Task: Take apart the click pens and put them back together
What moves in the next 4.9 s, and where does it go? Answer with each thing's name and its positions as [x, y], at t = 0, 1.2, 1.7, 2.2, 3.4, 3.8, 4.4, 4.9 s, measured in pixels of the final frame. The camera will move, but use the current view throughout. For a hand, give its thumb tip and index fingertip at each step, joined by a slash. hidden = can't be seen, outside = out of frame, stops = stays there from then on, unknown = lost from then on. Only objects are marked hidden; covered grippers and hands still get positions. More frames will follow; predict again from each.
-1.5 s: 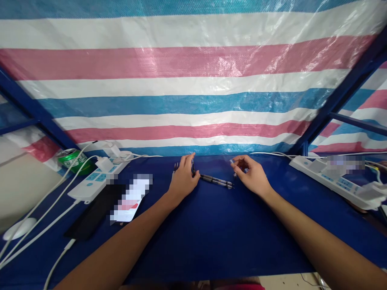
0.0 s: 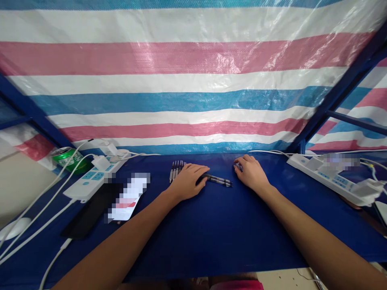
clear click pen with black grip: [215, 178] [217, 172] [217, 173] [217, 173] [236, 161] [233, 162] hidden hidden
clear click pen with black grip: [216, 182] [216, 182] [216, 182] [216, 182] [216, 182] [216, 182] [216, 178] [215, 172]
left hand: [205, 179]/[211, 171] [209, 177]/[212, 174] [209, 178]/[213, 174] [209, 177]/[213, 174] [199, 168]/[203, 157] [197, 169]/[196, 166] [210, 180]/[212, 179] [207, 176]/[212, 174]
right hand: [236, 166]/[235, 163] [223, 174]/[221, 172] [222, 176]/[219, 172] [222, 175]/[220, 171] [234, 161]/[235, 150] [231, 165]/[229, 159] [222, 175]/[218, 173] [221, 174]/[218, 172]

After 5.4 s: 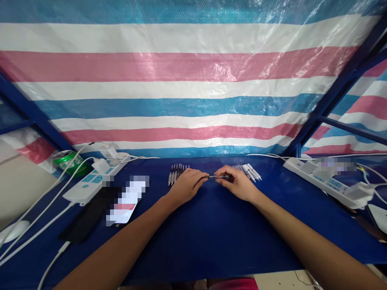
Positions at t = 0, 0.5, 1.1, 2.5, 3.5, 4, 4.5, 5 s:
clear click pen with black grip: [215, 177] [219, 175] [234, 165] [230, 172] hidden hidden hidden hidden
white click pen: [255, 172] [255, 172] hidden [252, 170] [231, 177] [225, 175] [224, 176] [218, 184]
left hand: [205, 180]/[209, 178] [206, 180]/[209, 178] [197, 176]/[200, 163] [173, 178]/[169, 174] [193, 175]/[193, 179] [201, 176]/[206, 179] [203, 181]/[208, 186] [205, 185]/[213, 181]
right hand: [217, 181]/[215, 175] [221, 176]/[217, 175] [232, 164]/[229, 156] [252, 168]/[251, 166] [230, 175]/[231, 172] [221, 177]/[220, 174] [221, 180]/[222, 176] [217, 190]/[219, 185]

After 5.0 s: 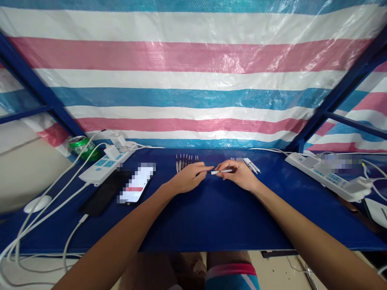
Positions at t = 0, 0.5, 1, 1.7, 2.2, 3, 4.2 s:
white click pen: [220, 172] [220, 171] [217, 170] [216, 169] [216, 169] [212, 159] [215, 157]
left hand: [208, 172]/[216, 170] [210, 169]/[214, 164] [210, 170]/[213, 169] [212, 174]/[213, 160] [209, 171]/[212, 163] [191, 157]/[193, 152] [176, 163]/[177, 152]
right hand: [219, 176]/[221, 173] [217, 175]/[218, 172] [220, 169]/[220, 170] [220, 168]/[220, 170] [220, 168]/[220, 170] [218, 160]/[215, 160] [254, 162]/[252, 161]

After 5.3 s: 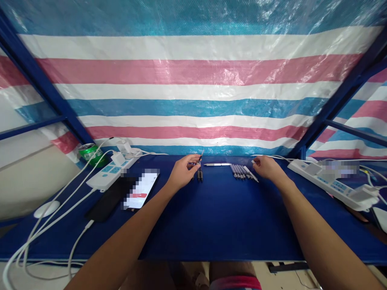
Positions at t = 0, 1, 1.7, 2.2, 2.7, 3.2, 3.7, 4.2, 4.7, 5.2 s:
white click pen: [254, 163] [218, 175] [216, 174] [214, 174] [213, 174] [213, 174] [214, 174] [214, 176] [216, 168] [216, 168]
left hand: [200, 165]/[201, 157] [211, 177]/[214, 166] [208, 170]/[210, 168] [211, 178]/[209, 173] [210, 174]/[212, 171] [212, 175]/[213, 171] [211, 176]/[213, 173] [210, 177]/[212, 176] [194, 161]/[195, 159] [188, 166]/[184, 161]
right hand: [253, 163]/[252, 162] [219, 179]/[213, 177] [217, 178]/[214, 176] [217, 177]/[214, 178] [218, 176]/[215, 178] [217, 176]/[214, 177] [217, 177]/[214, 178] [216, 178]/[214, 179] [218, 171]/[214, 169] [223, 170]/[221, 165]

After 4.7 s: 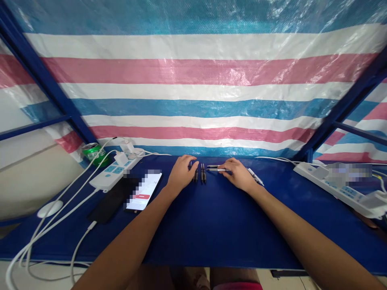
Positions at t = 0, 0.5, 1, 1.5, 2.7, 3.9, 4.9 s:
white click pen: [256, 177] [254, 173] [251, 170] [250, 167] [229, 169] [219, 177] [219, 176]
left hand: [198, 162]/[198, 160] [191, 167]/[187, 161] [188, 169]/[186, 157] [189, 171]/[185, 157] [208, 170]/[213, 168] [213, 171]/[215, 176] [215, 178]/[216, 168]
right hand: [222, 173]/[217, 171] [227, 171]/[224, 167] [231, 170]/[228, 168] [245, 166]/[245, 164] [229, 171]/[226, 168] [220, 180]/[223, 181] [221, 179]/[224, 179]

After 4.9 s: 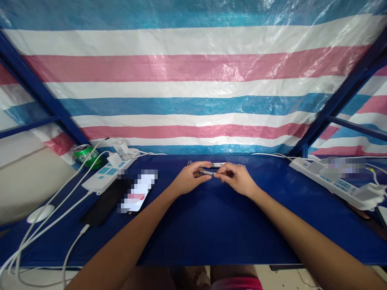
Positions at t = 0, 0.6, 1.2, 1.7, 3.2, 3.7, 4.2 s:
clear click pen with black grip: hidden hidden hidden [247, 169] [227, 170] [230, 167] [229, 168]
left hand: [210, 176]/[212, 166] [203, 170]/[206, 162] [189, 169]/[186, 163] [188, 170]/[185, 171] [207, 172]/[209, 170] stops
right hand: [216, 177]/[219, 177] [219, 174]/[217, 173] [223, 168]/[219, 165] [244, 164]/[247, 162] [220, 174]/[221, 168] [223, 172]/[223, 166] [224, 172]/[224, 168]

